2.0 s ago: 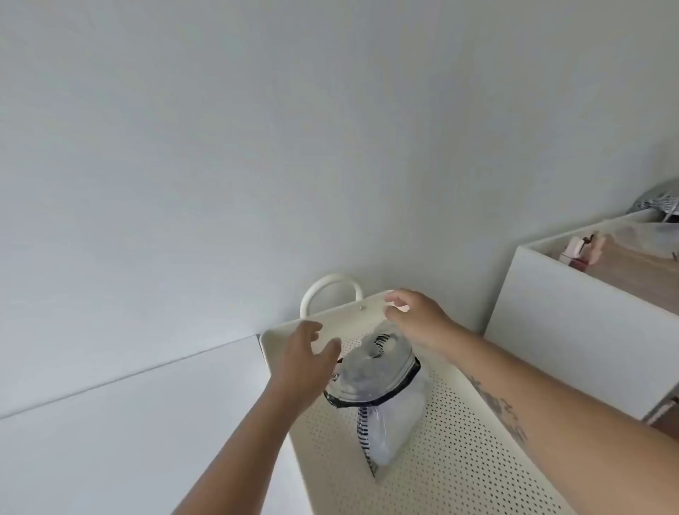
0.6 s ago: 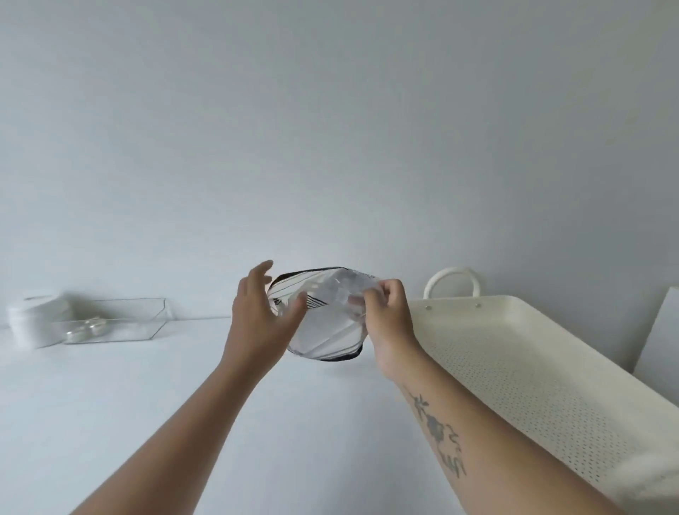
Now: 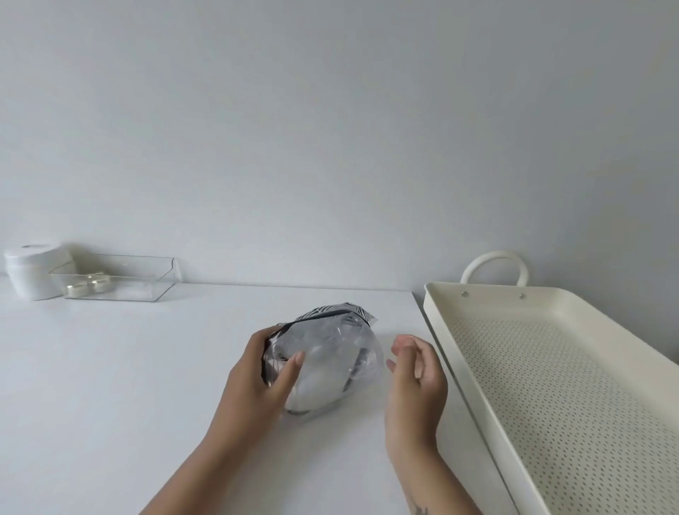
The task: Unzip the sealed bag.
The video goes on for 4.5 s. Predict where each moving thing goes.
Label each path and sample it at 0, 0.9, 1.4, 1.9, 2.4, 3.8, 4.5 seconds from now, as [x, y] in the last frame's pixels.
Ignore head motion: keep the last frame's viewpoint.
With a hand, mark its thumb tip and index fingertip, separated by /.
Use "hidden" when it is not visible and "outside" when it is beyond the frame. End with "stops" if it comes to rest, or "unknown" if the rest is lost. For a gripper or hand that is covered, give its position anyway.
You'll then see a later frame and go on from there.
clear zip bag with black seal and stripes: [324, 359] [308, 363] [318, 360] [307, 335] [311, 347] [300, 345] [306, 351]
left hand: [298, 360]/[288, 335] [282, 341]/[269, 354] [281, 341]/[258, 354] [259, 339]/[265, 327] [238, 348]/[238, 341] [290, 355]/[298, 350] [271, 335]/[283, 344]
right hand: [408, 346]/[394, 340] [341, 352]/[341, 355] [372, 360]/[385, 370] [353, 344]/[359, 316] [378, 361]/[373, 352] [326, 375]/[331, 350] [337, 361]/[342, 363]

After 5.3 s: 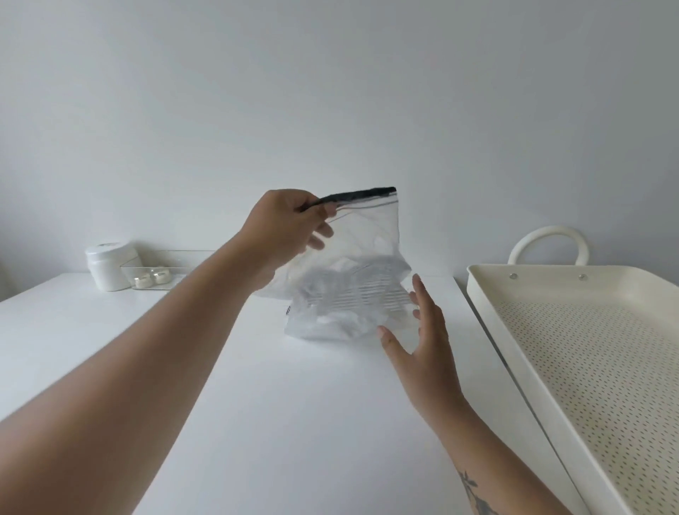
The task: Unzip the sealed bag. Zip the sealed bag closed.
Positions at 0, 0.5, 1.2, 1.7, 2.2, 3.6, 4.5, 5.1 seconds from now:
clear zip bag with black seal and stripes: [345, 271] [333, 280] [327, 338] [328, 336] [324, 326] [304, 330] [298, 331] [297, 332]
left hand: [333, 203]/[333, 216] [268, 226]/[274, 236] [253, 331]/[260, 341] [263, 351]/[258, 312] [284, 360]/[292, 354] [339, 356]/[337, 369] [344, 366]/[342, 371] [344, 370]/[342, 370]
right hand: [381, 330]/[414, 275] [395, 312]/[403, 294] [287, 423]/[293, 358] [361, 346]/[346, 335] [349, 374]/[338, 356] [362, 356]/[359, 357] [351, 366]/[348, 372] [348, 369]/[351, 376]

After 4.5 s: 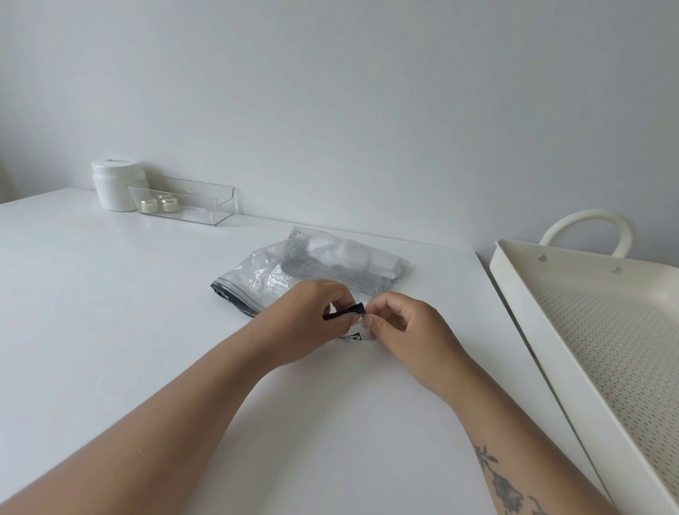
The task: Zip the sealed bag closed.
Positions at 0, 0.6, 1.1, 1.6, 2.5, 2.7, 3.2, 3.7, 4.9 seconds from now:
clear zip bag with black seal and stripes: [313, 271] [313, 271] [313, 271] [313, 270] [322, 268] [323, 268] [324, 268] [328, 272] [350, 278]
left hand: [358, 314]/[355, 319] [357, 319]/[354, 319] [355, 316]/[353, 316] [350, 316]/[350, 317] [344, 314]/[342, 312] [349, 313]/[347, 312] [339, 307]/[337, 307] [352, 316]/[351, 313] [347, 313]/[345, 313]
right hand: [365, 316]/[361, 321] [361, 319]/[364, 325] [360, 316]/[363, 325] [365, 315]/[368, 320] [380, 305]/[380, 310] [381, 305]/[384, 315] [395, 301]/[394, 312] [379, 307]/[378, 312] [378, 304]/[378, 311]

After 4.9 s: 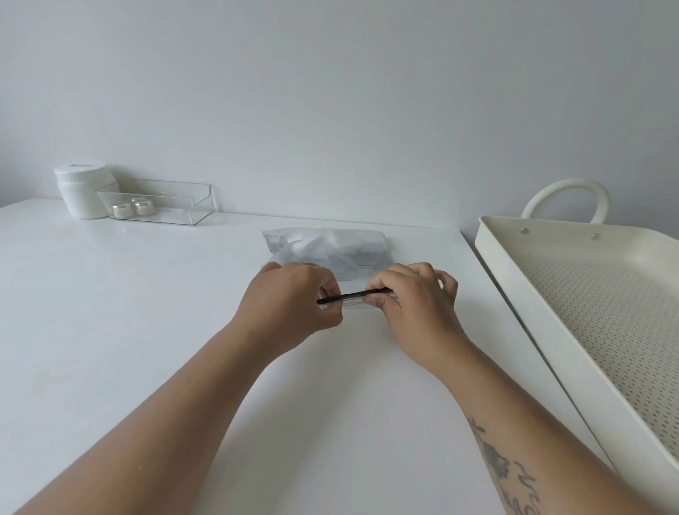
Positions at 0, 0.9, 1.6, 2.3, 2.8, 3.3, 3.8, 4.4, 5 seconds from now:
clear zip bag with black seal and stripes: [337, 265] [347, 261] [354, 262] [359, 260] [362, 260] [355, 263] [348, 262] [339, 259] [329, 256]
left hand: [338, 301]/[336, 302] [331, 295]/[333, 291] [335, 294]/[339, 288] [330, 285]/[332, 280] [328, 275]/[324, 274] [337, 294]/[335, 293] [331, 285]/[328, 289] [285, 248]/[285, 260] [364, 309]/[350, 271]
right hand: [368, 290]/[369, 296] [359, 295]/[363, 283] [373, 284]/[377, 295] [383, 283]/[384, 295] [386, 285]/[391, 298] [364, 296]/[364, 294] [378, 290]/[381, 298] [415, 280]/[414, 289] [374, 295]/[372, 294]

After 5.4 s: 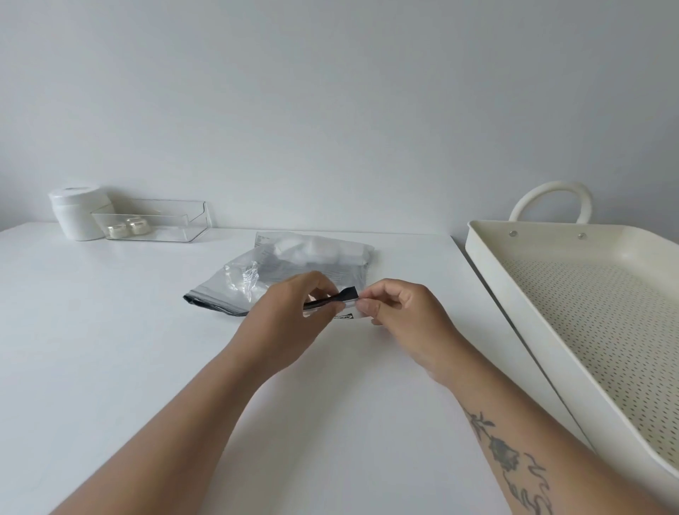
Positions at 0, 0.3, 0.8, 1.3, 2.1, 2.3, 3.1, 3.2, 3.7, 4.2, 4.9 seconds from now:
clear zip bag with black seal and stripes: [292, 272] [289, 276] [292, 278] [300, 275] [324, 274] [323, 273] [346, 271] [348, 271] [348, 269] [343, 279] [336, 292]
left hand: [338, 302]/[337, 301] [342, 304]/[342, 308] [333, 312]/[329, 318] [344, 304]/[339, 312] [320, 291]/[316, 299] [318, 293]/[315, 301] [329, 294]/[326, 296] [329, 293]/[327, 297] [338, 301]/[339, 304] [308, 316]/[320, 290] [314, 290]/[309, 273]
right hand: [355, 302]/[354, 304] [346, 311]/[344, 313] [353, 305]/[355, 311] [377, 288]/[370, 294] [397, 279]/[400, 293] [366, 295]/[379, 252] [405, 288]/[396, 296] [409, 286]/[401, 296] [353, 305]/[351, 302] [357, 323]/[347, 322] [447, 234]/[421, 214]

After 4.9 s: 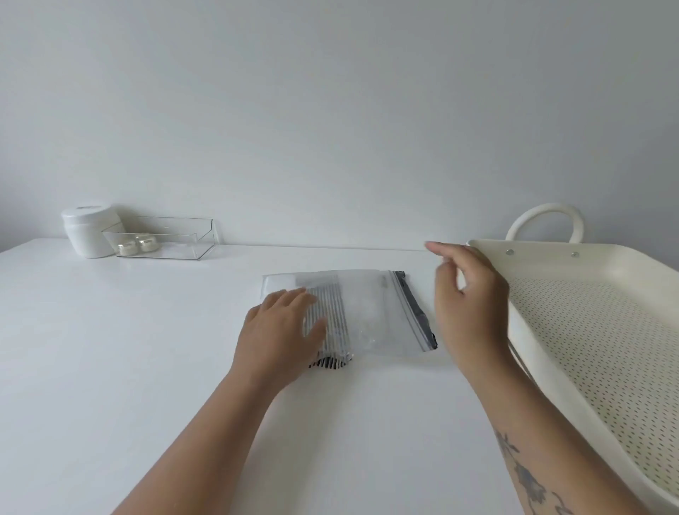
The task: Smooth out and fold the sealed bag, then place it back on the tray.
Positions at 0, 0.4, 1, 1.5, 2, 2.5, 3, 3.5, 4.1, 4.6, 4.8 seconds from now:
clear zip bag with black seal and stripes: [345, 314] [335, 316] [334, 346] [343, 350] [344, 352] [340, 350] [345, 354] [348, 353] [352, 352] [346, 348] [346, 349]
left hand: [324, 313]/[318, 295] [324, 319]/[307, 312] [315, 320]/[311, 292] [315, 319]/[316, 295] [324, 325]/[319, 306] [325, 328]/[319, 304] [292, 304]/[297, 302] [289, 324]/[288, 297] [314, 326]/[292, 309] [308, 324]/[311, 302] [304, 358]/[299, 328]
right hand: [450, 265]/[426, 244] [341, 324]/[342, 303] [323, 304]/[324, 281] [330, 309]/[333, 286] [333, 316]/[338, 291] [344, 316]/[346, 293] [374, 299]/[377, 274] [299, 319]/[294, 301] [376, 313]/[382, 291] [339, 346]/[328, 317] [336, 365]/[334, 334]

